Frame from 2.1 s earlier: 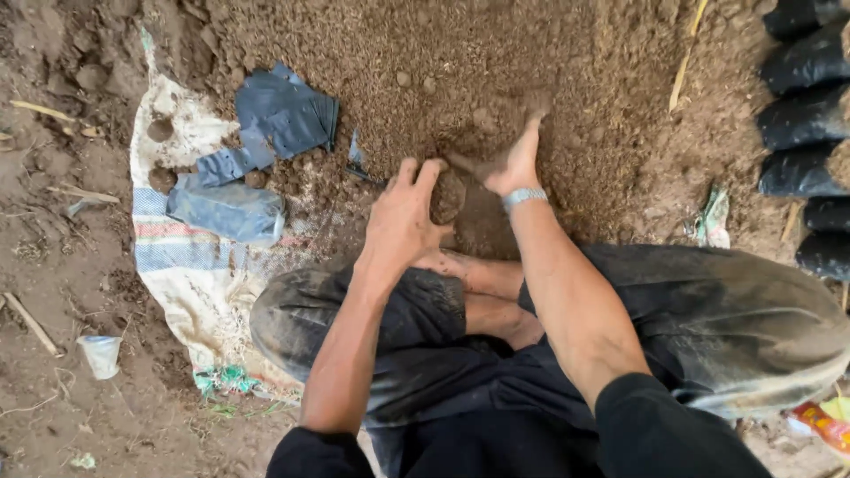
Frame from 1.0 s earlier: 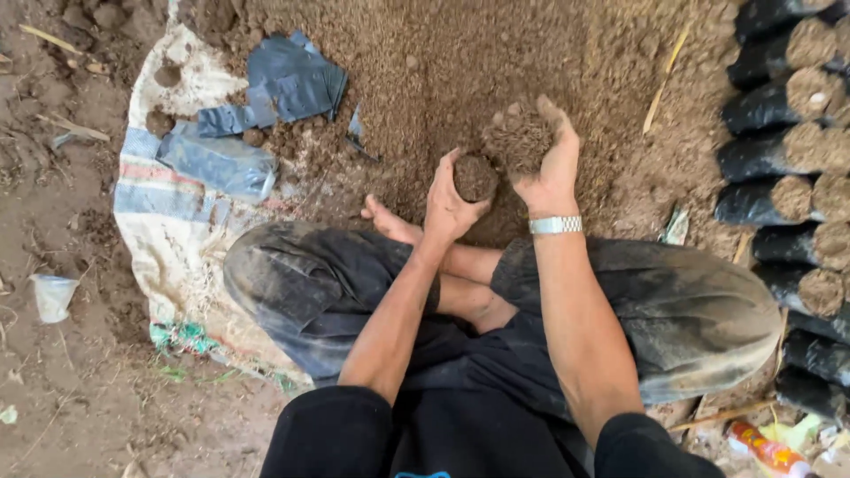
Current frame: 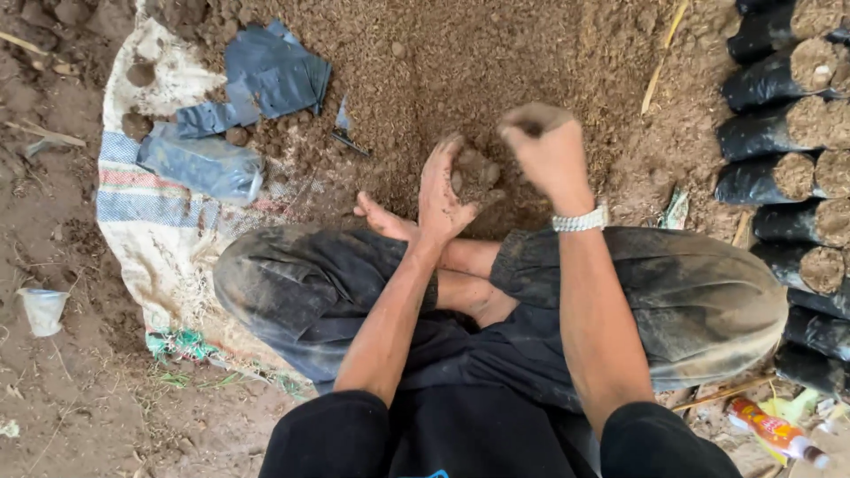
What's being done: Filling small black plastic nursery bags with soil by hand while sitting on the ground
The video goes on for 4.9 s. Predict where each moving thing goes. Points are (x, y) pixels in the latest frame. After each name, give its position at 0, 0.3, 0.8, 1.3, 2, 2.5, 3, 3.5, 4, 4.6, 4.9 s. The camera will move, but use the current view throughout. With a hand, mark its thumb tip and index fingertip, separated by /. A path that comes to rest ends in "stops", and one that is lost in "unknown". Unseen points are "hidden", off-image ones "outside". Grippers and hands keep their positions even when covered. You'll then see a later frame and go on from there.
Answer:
black plastic nursery bag: (474, 175) (491, 167) (466, 173) (468, 175) (471, 179) (468, 180) (471, 172) (471, 176) (472, 180) stops
left hand: (483, 205)/(462, 140) (498, 164)/(496, 153) (450, 167)/(425, 185) (459, 171)/(439, 194) (449, 161)/(457, 141) (482, 206)/(439, 135) (474, 139)/(471, 129) (518, 93)/(494, 35) (473, 145)/(437, 150) (446, 179)/(432, 201) (445, 171)/(426, 172)
right hand: (499, 133)/(496, 125) (508, 127)/(509, 124) (480, 166)/(509, 189) (488, 180)/(496, 179) (490, 117)/(505, 77) (503, 143)/(498, 110) (515, 126)/(517, 115) (549, 100)/(542, 102) (495, 168)/(511, 170) (484, 183)/(489, 184) (515, 181)/(505, 175)

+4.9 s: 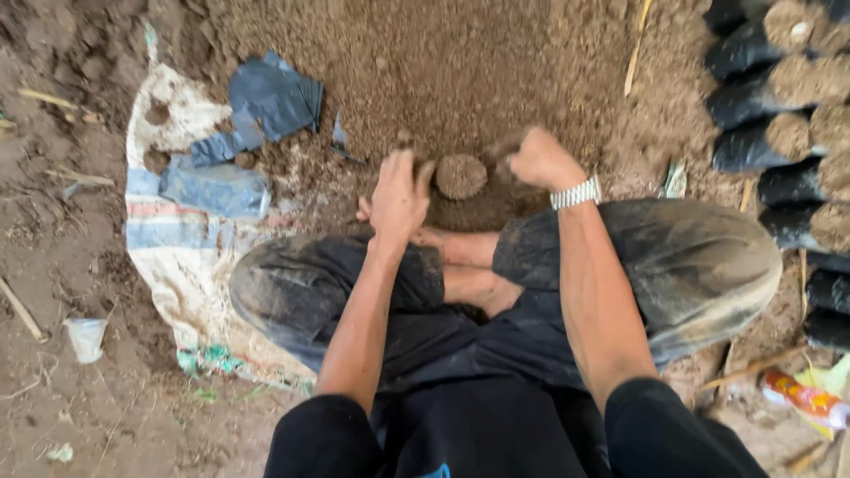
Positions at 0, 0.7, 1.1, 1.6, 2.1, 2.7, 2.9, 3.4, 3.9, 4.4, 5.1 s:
black plastic nursery bag: (461, 177) (465, 169) (519, 61) outside outside hidden hidden hidden hidden hidden hidden
left hand: (435, 168)/(419, 172) (484, 187)/(452, 129) (547, 85)/outside outside/(836, 69) (673, 121)/(658, 102) (424, 113)/(409, 115) (354, 141)/(349, 133) (398, 178)/(371, 194) (398, 194)/(383, 199) (380, 214)/(366, 215) (386, 193)/(394, 209)
right hand: (505, 171)/(497, 167) (499, 160)/(505, 159) (518, 96)/(541, 46) outside (826, 40)/outside (471, 90)/(474, 87) (433, 226)/(452, 228) (445, 116)/(431, 146) (434, 153)/(440, 176) (395, 200)/(435, 224) (403, 171)/(399, 164)

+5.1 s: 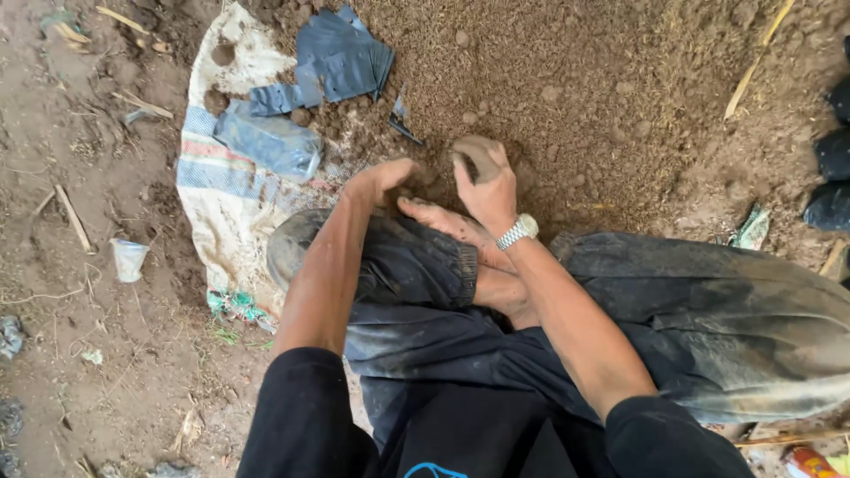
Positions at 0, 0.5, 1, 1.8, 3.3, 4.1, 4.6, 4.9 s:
black plastic nursery bag: (400, 122) (400, 122) (401, 126) (463, 120) (511, 142) (495, 116) (448, 116) (444, 115)
left hand: (431, 173)/(436, 190) (441, 164)/(420, 177) (507, 118)/(471, 112) (478, 135)/(471, 120) (514, 90)/(511, 129) (470, 108)/(455, 127) (423, 109)/(414, 111) (417, 106)/(421, 105)
right hand: (455, 156)/(453, 148) (480, 162)/(491, 183) (524, 97)/(490, 107) (499, 102)/(488, 125) (530, 94)/(517, 111) (514, 120)/(513, 134) (527, 142)/(484, 169) (573, 61)/(510, 86)

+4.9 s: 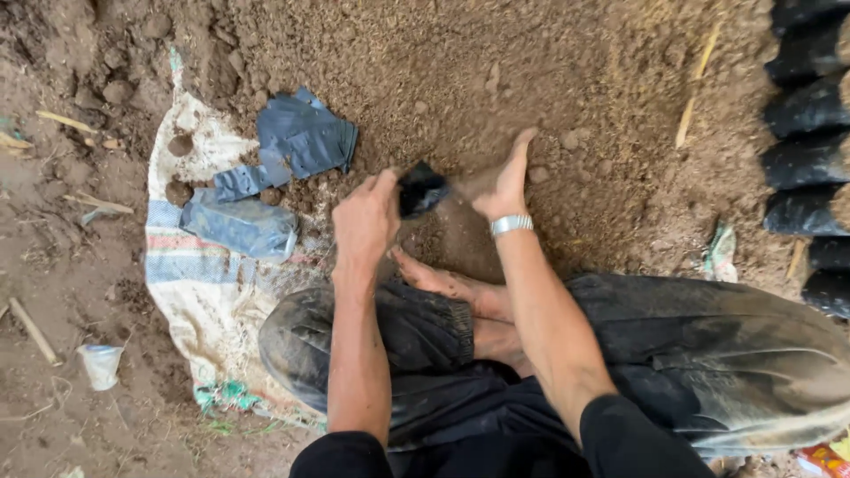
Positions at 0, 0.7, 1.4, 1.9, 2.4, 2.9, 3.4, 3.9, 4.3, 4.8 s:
black plastic nursery bag: (420, 190) (446, 198) (443, 212) (436, 206) (427, 199) (454, 221) (451, 222) (448, 224) (448, 220) (454, 212)
left hand: (394, 191)/(397, 188) (430, 181)/(424, 182) (411, 201)/(423, 175) (417, 206)/(431, 178) (401, 184)/(407, 186) (442, 202)/(438, 202) (426, 204)/(432, 190) (424, 215)/(435, 193) (435, 206)/(438, 195) (425, 200)/(427, 192)
right hand: (535, 128)/(477, 147) (491, 112)/(454, 111) (496, 181)/(463, 181) (453, 176)/(466, 197) (504, 147)/(443, 164) (507, 133)/(482, 134) (492, 195)/(472, 193) (462, 215)/(475, 195) (459, 214)/(465, 212) (493, 185)/(491, 182)

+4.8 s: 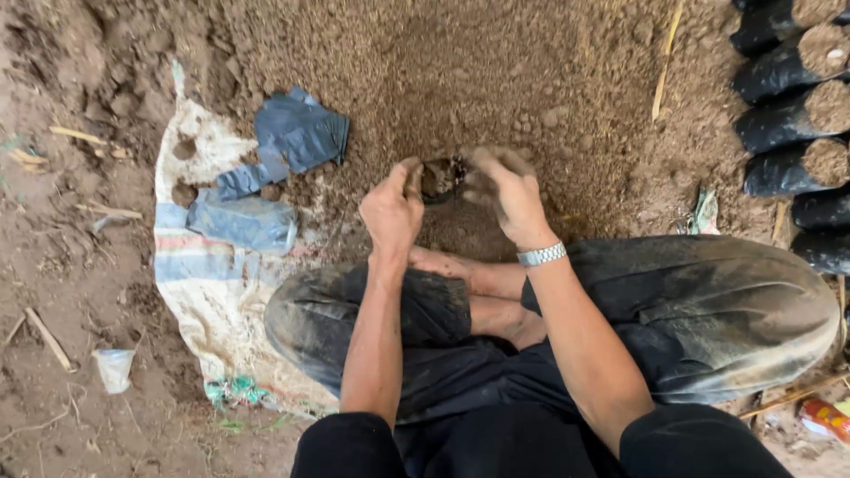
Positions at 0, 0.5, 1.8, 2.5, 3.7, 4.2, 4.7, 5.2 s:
black plastic nursery bag: (440, 179) (451, 200) (452, 195) (452, 185) (456, 203) stops
left hand: (413, 173)/(415, 167) (438, 188)/(436, 182) (430, 179)/(438, 172) (435, 182)/(432, 179) (441, 134)/(442, 113) (443, 182)/(442, 189) (429, 188)/(430, 186) (437, 193)/(438, 190)
right hand: (476, 154)/(475, 154) (536, 90)/(495, 110) (465, 188)/(474, 191) (475, 173)/(476, 167) (538, 141)/(509, 137) (499, 155)/(490, 158) (457, 191)/(474, 166) (472, 200)/(469, 200)

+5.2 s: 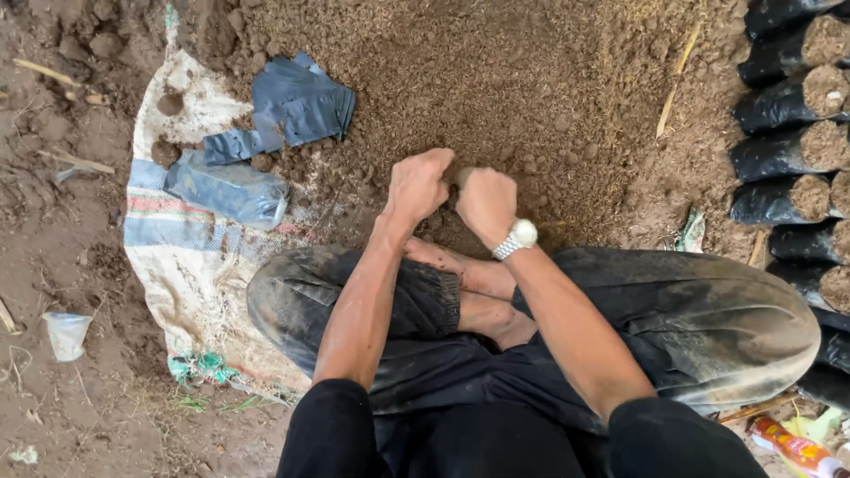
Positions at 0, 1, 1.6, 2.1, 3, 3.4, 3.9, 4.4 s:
black plastic nursery bag: (453, 190) (461, 186) (460, 196) (463, 199) (456, 202) (456, 202) (456, 202) (459, 210)
left hand: (436, 181)/(438, 178) (452, 181)/(428, 180) (450, 201)/(440, 214) (461, 208)/(433, 212) (432, 119)/(410, 118) (463, 119)/(459, 88) (447, 159)/(449, 162) (492, 221)/(425, 167)
right hand: (470, 192)/(467, 192) (485, 185)/(484, 181) (470, 197)/(483, 204) (498, 167)/(506, 175) (508, 111)/(495, 130) (519, 135)/(494, 123) (549, 134)/(506, 125) (502, 139)/(480, 132)

